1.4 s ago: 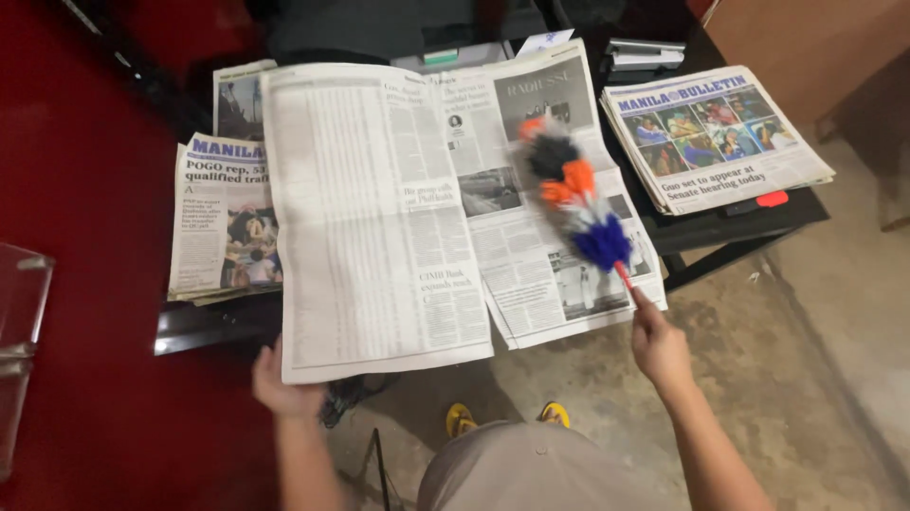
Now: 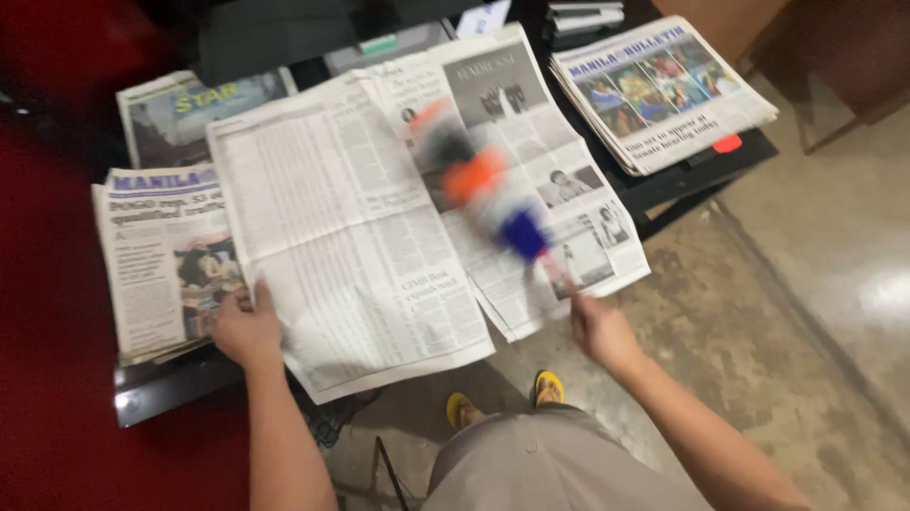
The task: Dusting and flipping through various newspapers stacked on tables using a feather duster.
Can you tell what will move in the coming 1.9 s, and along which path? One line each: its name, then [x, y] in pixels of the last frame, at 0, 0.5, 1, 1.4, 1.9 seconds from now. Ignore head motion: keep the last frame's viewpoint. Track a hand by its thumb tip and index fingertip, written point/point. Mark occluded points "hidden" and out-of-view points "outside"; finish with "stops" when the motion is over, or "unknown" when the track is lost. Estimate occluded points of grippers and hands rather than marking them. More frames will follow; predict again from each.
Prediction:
multicolored feather duster: [483, 187] [532, 279] [660, 184] [683, 167] [578, 190]
large black-and-white broadsheet newspaper: [424, 213] [435, 209] [427, 215] [411, 228] [332, 261]
left hand: [262, 287]/[250, 299] [340, 266]/[326, 260] [588, 285]/[584, 281] [520, 288]/[514, 282] [340, 429]/[346, 424]
right hand: [579, 314]/[564, 281] [650, 362]/[638, 338] [722, 321]/[725, 296] [733, 312]/[737, 286] [675, 309]/[669, 284]

